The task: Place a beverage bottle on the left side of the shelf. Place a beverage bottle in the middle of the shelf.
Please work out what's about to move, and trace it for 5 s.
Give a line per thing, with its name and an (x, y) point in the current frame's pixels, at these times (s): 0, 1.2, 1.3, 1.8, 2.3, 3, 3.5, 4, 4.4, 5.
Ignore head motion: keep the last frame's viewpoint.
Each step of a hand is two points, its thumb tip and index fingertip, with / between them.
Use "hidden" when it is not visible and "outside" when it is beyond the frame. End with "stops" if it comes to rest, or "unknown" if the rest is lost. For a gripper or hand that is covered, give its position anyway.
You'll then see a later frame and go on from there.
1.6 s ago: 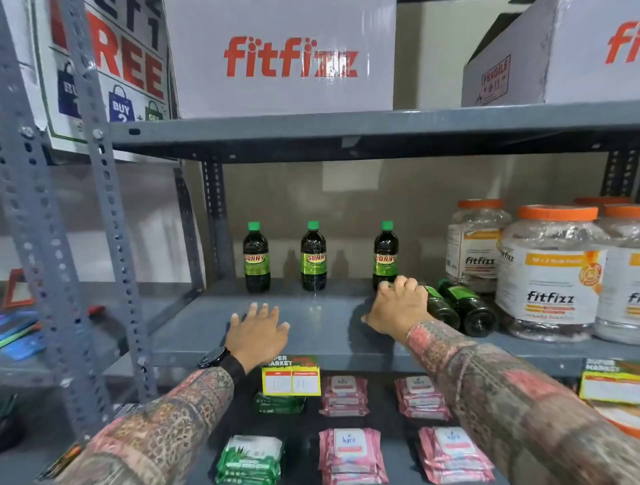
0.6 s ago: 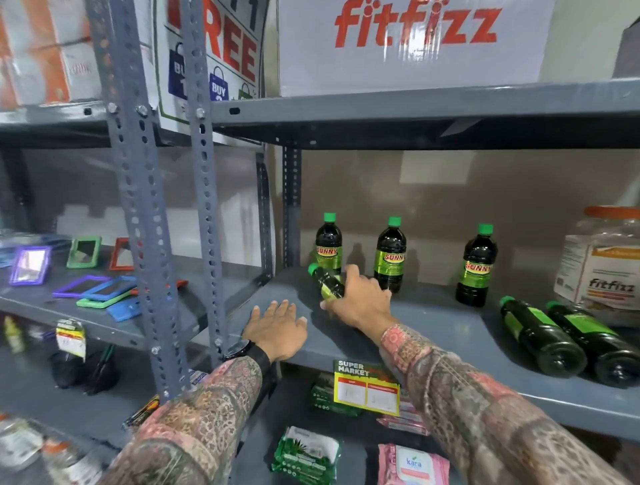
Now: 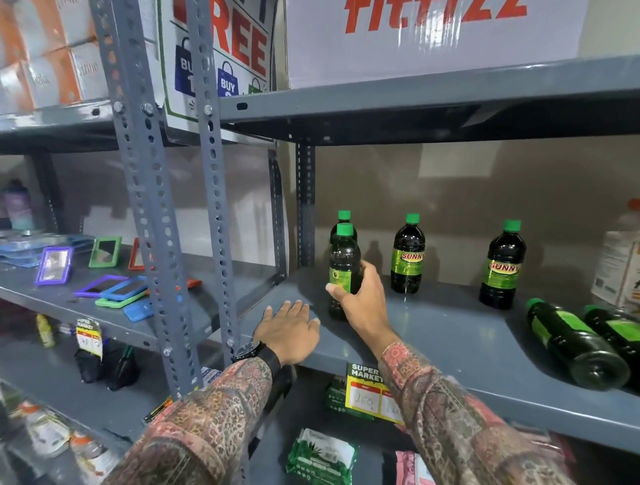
dark Sunny bottle with green cap: (575, 344) (575, 344) (575, 344) (575, 344) (586, 343) (421, 281) (424, 279) (422, 278) stops
left hand: (314, 317)/(303, 301) (315, 319)/(304, 302) (315, 319)/(304, 302) (343, 330)/(330, 311) (397, 338)/(384, 317) stops
right hand: (327, 287)/(354, 265) (329, 296)/(363, 278) (335, 296)/(361, 276) (362, 307)/(379, 272) (533, 326)/(573, 309) (413, 288)/(444, 252) (402, 289)/(443, 268) (409, 297)/(443, 276) (409, 298)/(437, 277) (403, 297)/(432, 276)

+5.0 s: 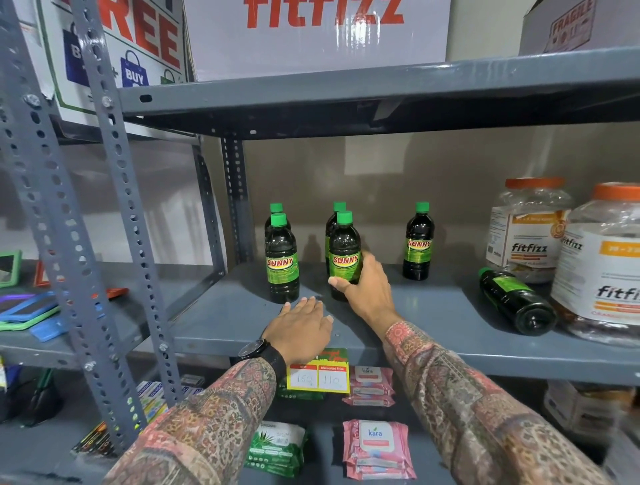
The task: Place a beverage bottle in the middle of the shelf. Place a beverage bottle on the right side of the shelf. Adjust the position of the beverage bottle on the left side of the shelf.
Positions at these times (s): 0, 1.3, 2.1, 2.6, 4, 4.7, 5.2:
dark Sunny bottle with green cap: (516, 300) (424, 263) stops
left hand: (327, 316)/(318, 298) (327, 316)/(317, 299) (327, 316)/(318, 299) (327, 316)/(318, 299) (262, 263)/(259, 257) (267, 271)/(278, 256) (269, 285)/(276, 271)
right hand: (332, 279)/(357, 257) (417, 277)/(441, 242) (409, 281)/(439, 258) (408, 282)/(437, 258) (293, 264)/(307, 249) (284, 276)/(290, 259) (316, 297)/(329, 281)

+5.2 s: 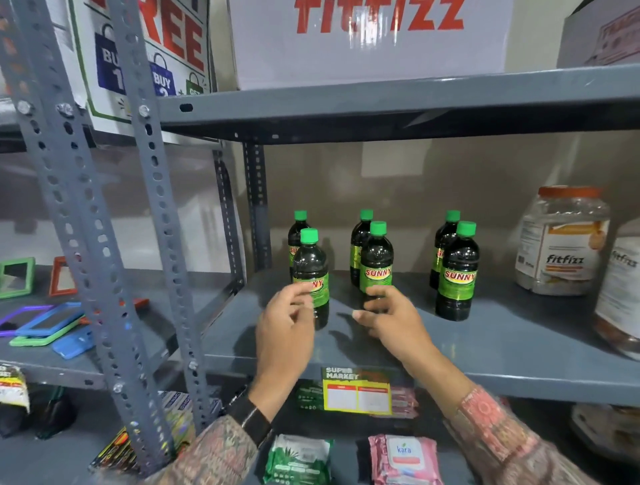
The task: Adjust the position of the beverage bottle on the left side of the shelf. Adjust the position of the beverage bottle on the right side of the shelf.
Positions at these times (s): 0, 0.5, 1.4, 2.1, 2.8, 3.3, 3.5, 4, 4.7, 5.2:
dark Sunny bottle with green cap: (311, 280) (311, 280) (311, 280) (311, 280) (311, 280) (311, 280) (311, 280) (311, 280) (302, 283) (296, 284)
dark Sunny bottle with green cap: (377, 268) (377, 270) (383, 280) stops
dark Sunny bottle with green cap: (458, 273) (458, 273) (458, 273) (459, 272) (458, 277) (466, 281) stops
left hand: (307, 301)/(313, 286) (385, 285)/(365, 256) (393, 296)/(389, 268) (495, 279)/(442, 244) (483, 289)/(462, 257) (495, 297)/(474, 261) (491, 305)/(460, 258) (308, 291)/(310, 276) (288, 277)/(303, 271) (293, 288)/(297, 266)
right hand: (353, 313)/(364, 294) (382, 304)/(390, 261) (384, 315)/(389, 269) (464, 315)/(478, 275) (456, 314)/(461, 279) (462, 324)/(467, 288) (473, 332)/(487, 294) (350, 319)/(354, 302) (315, 275)/(310, 273) (296, 313)/(304, 276)

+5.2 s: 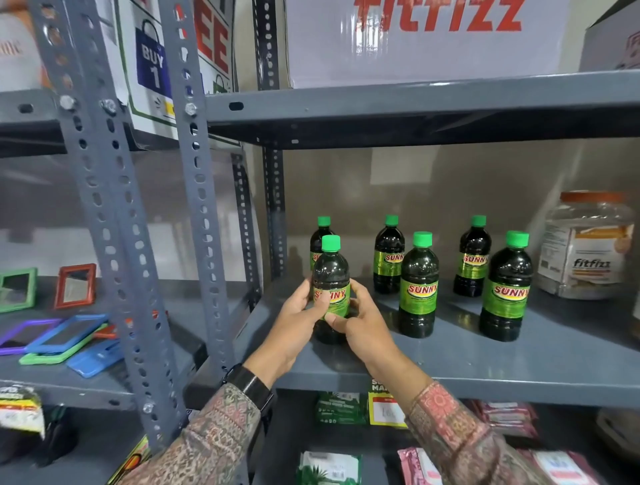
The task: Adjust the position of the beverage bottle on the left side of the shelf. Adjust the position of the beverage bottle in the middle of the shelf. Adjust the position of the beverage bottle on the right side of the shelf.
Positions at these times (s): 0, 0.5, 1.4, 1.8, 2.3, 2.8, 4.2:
dark Sunny bottle with green cap: (507, 289) (507, 289) (507, 289) (507, 289) (507, 289) (507, 289) (528, 295)
left hand: (330, 296)/(337, 272) (320, 297)/(307, 273) (431, 303)/(420, 271) (431, 305)/(424, 269) (425, 310)/(406, 267) (536, 299)/(499, 255) (561, 313)/(544, 279)
right hand: (331, 323)/(337, 284) (334, 325)/(352, 282) (411, 326)/(422, 286) (402, 335)/(416, 287) (406, 340)/(424, 284) (513, 325)/(531, 279) (518, 344)/(524, 292)

